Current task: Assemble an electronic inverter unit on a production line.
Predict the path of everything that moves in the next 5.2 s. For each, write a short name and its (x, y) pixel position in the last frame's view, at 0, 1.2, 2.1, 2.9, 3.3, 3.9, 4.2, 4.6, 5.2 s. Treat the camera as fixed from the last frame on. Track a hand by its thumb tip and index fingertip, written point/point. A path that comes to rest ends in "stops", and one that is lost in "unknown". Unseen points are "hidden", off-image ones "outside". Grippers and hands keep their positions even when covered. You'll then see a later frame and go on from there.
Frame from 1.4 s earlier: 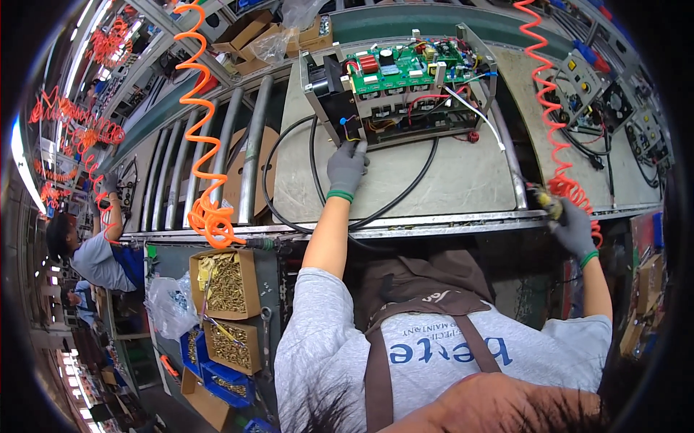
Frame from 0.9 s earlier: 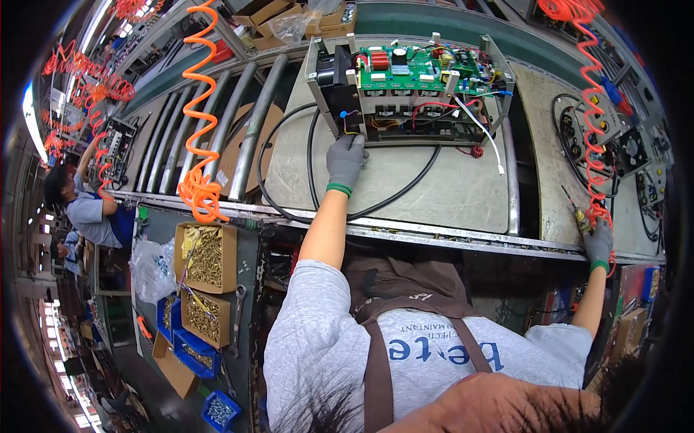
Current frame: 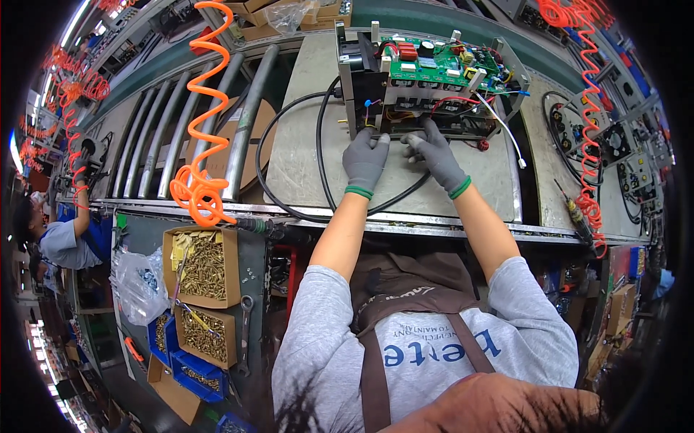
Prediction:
yellow and red wires with white connectors: (399, 116) (389, 130) (397, 140) (372, 140) (376, 142) (383, 130) (399, 119) (399, 126) (396, 129)
left hand: (384, 136)/(375, 133) (376, 128)/(372, 134) (391, 127)/(387, 137) (385, 141)/(368, 136) (388, 141)/(371, 136) (382, 143)/(372, 132) (390, 144)/(387, 137) (392, 119)/(393, 135) (384, 124)/(390, 131)
right hand: (412, 137)/(415, 119) (411, 114)/(411, 114) (393, 146)/(386, 148) (417, 113)/(414, 116) (418, 113)/(416, 117) (388, 135)/(386, 143) (411, 124)/(408, 131) (394, 137)/(393, 147) (406, 127)/(403, 125)

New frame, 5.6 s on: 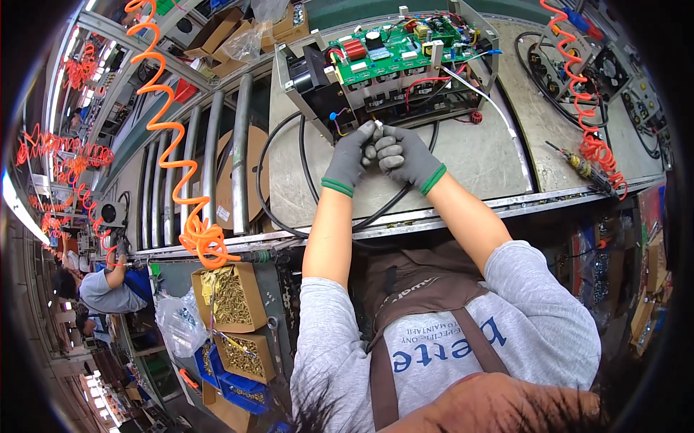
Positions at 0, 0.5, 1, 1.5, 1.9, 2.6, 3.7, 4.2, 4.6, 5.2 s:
yellow and red wires with white connectors: (375, 124) (375, 127) (375, 121) (373, 123) (377, 131) (384, 135) (381, 134) stops
left hand: (367, 122)/(376, 130) (376, 121)/(378, 126) (372, 126)/(380, 130) (372, 121)/(365, 120) (366, 127)/(363, 120) (369, 126)/(368, 126) (364, 126)/(362, 127) (357, 124)/(352, 125) (357, 125)/(352, 126) (366, 126)/(358, 129)
right hand: (382, 125)/(383, 131) (390, 136)/(388, 116) (384, 120)/(377, 136) (400, 123)/(391, 115) (396, 121)/(388, 112) (393, 117)/(399, 113) (385, 118)/(387, 113) (381, 123)/(382, 119) stops

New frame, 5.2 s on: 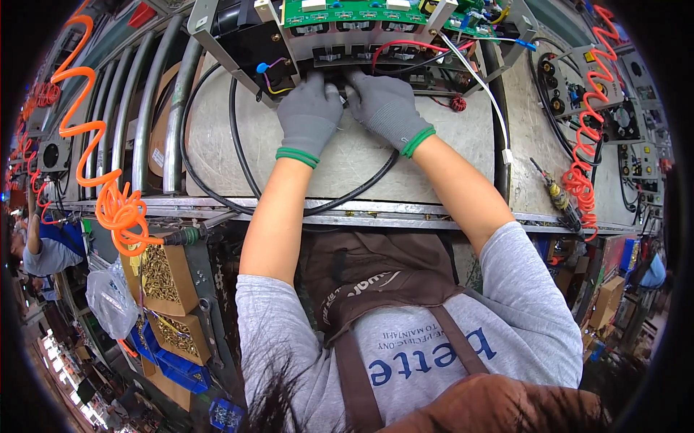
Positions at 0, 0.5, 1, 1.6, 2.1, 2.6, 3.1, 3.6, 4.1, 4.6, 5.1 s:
yellow and red wires with white connectors: (342, 95) (345, 92) (338, 95) (330, 99) (326, 96) (324, 88) (328, 87) (331, 91) (325, 79) (330, 77) (331, 76)
left hand: (329, 83)/(319, 84) (338, 90)/(324, 90) (340, 103)/(332, 97) (338, 103)/(310, 99) (324, 102)/(328, 101) (336, 97)/(342, 98) (321, 93)/(335, 92) (334, 100)/(339, 106) (330, 89)/(322, 88) (331, 89)/(329, 83) (334, 85)/(330, 80)
right hand: (350, 89)/(351, 80) (356, 89)/(360, 85) (355, 93)/(358, 88) (355, 92)/(351, 70) (358, 87)/(356, 75) (345, 110)/(339, 80) (347, 93)/(345, 101) (351, 93)/(341, 110) (359, 90)/(356, 78) (350, 81)/(355, 78) (351, 79)/(358, 75)

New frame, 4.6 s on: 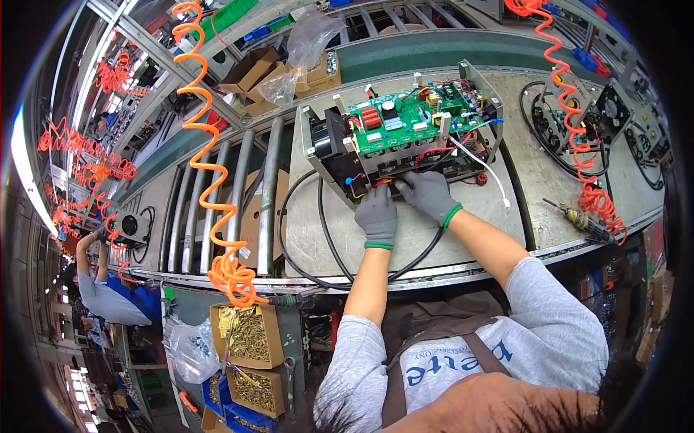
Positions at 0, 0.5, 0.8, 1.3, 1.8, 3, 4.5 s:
left hand: (386, 191)/(383, 186) (387, 187)/(384, 184) (390, 189)/(385, 185) (389, 189)/(384, 184) (386, 190)/(382, 187) (395, 201)/(387, 193) (372, 223)/(364, 213)
right hand: (397, 183)/(401, 179) (398, 181)/(402, 176) (398, 181)/(403, 177) (397, 179)/(405, 180) (395, 184)/(402, 186) (404, 197)/(405, 192) (430, 300)/(431, 290)

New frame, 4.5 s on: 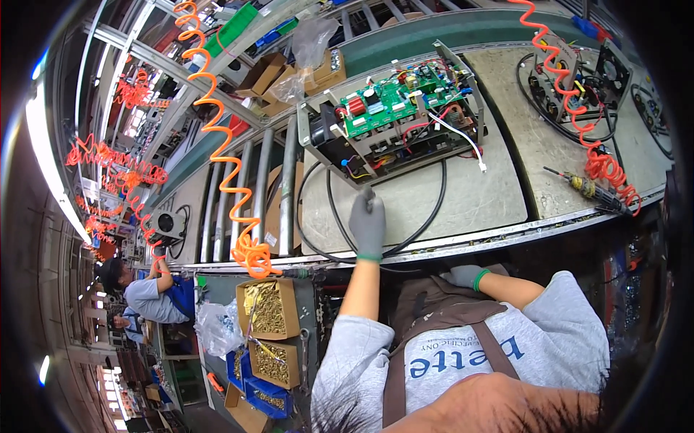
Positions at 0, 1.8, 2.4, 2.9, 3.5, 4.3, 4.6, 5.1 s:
inverter unit with green circuit board on top: (390, 119) (400, 118) (356, 129) (265, 164) (220, 196) stops
pneumatic screwdriver with yellow nose: (596, 194) (596, 194) (596, 194) (596, 194) (590, 193) (591, 196) (638, 213) hidden
grey work pallet: (410, 193) (410, 193) (367, 198) (293, 196) (284, 215) stops
worn beige work pallet: (566, 141) (566, 141) (566, 141) (566, 141) (566, 141) (581, 128) (581, 143) (571, 150)
open inverter chassis with fan: (577, 84) (577, 84) (577, 84) (577, 84) (577, 84) (579, 80) (582, 83) (559, 95)
left hand: (377, 201)/(370, 193) (483, 168)/(474, 151) (428, 172)/(432, 156) (282, 206)/(280, 209) (466, 140)/(465, 133) (526, 166)/(525, 158) (524, 166)/(520, 163) (519, 162)/(504, 163)
right hand: (442, 277)/(444, 268) (496, 111)/(493, 104) (453, 146)/(454, 127) (331, 176)/(337, 162) (577, 198)/(591, 180) (574, 207)/(585, 189) (613, 233)/(609, 216) unknown

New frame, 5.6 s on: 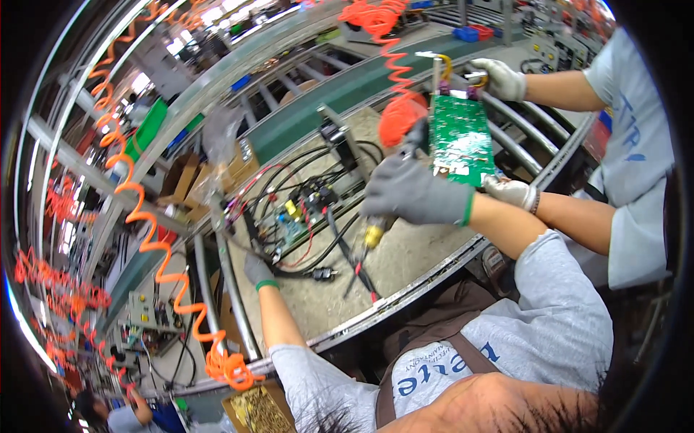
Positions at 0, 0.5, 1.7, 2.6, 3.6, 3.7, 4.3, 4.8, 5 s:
pneumatic screwdriver with yellow nose: (390, 195) (386, 229) stops
worn beige work pallet: (342, 244) (335, 246) (327, 238) stops
open inverter chassis with fan: (295, 200) (294, 198) (292, 199) (292, 199) (311, 210) (311, 207) (264, 227) (304, 215) (308, 209)
green circuit board module: (461, 135) (461, 135) (423, 171) (429, 175) (427, 175) (423, 172) (469, 167) (461, 150) (413, 125)
left hand: (249, 252)/(258, 250) (241, 267)/(245, 261) (393, 138)/(387, 132) (405, 126)/(384, 115) (223, 220)/(231, 215) (228, 225)/(235, 221) (226, 284)/(229, 276) (329, 264)/(331, 264) (341, 265)/(342, 265)
right hand: (387, 208)/(372, 208) (384, 251)/(372, 250) (415, 136)/(406, 124) (426, 127)/(418, 107) (447, 152)/(433, 161) (444, 148)/(427, 157) (486, 156)/(464, 163) (468, 122)/(448, 132) (424, 91)/(404, 103)

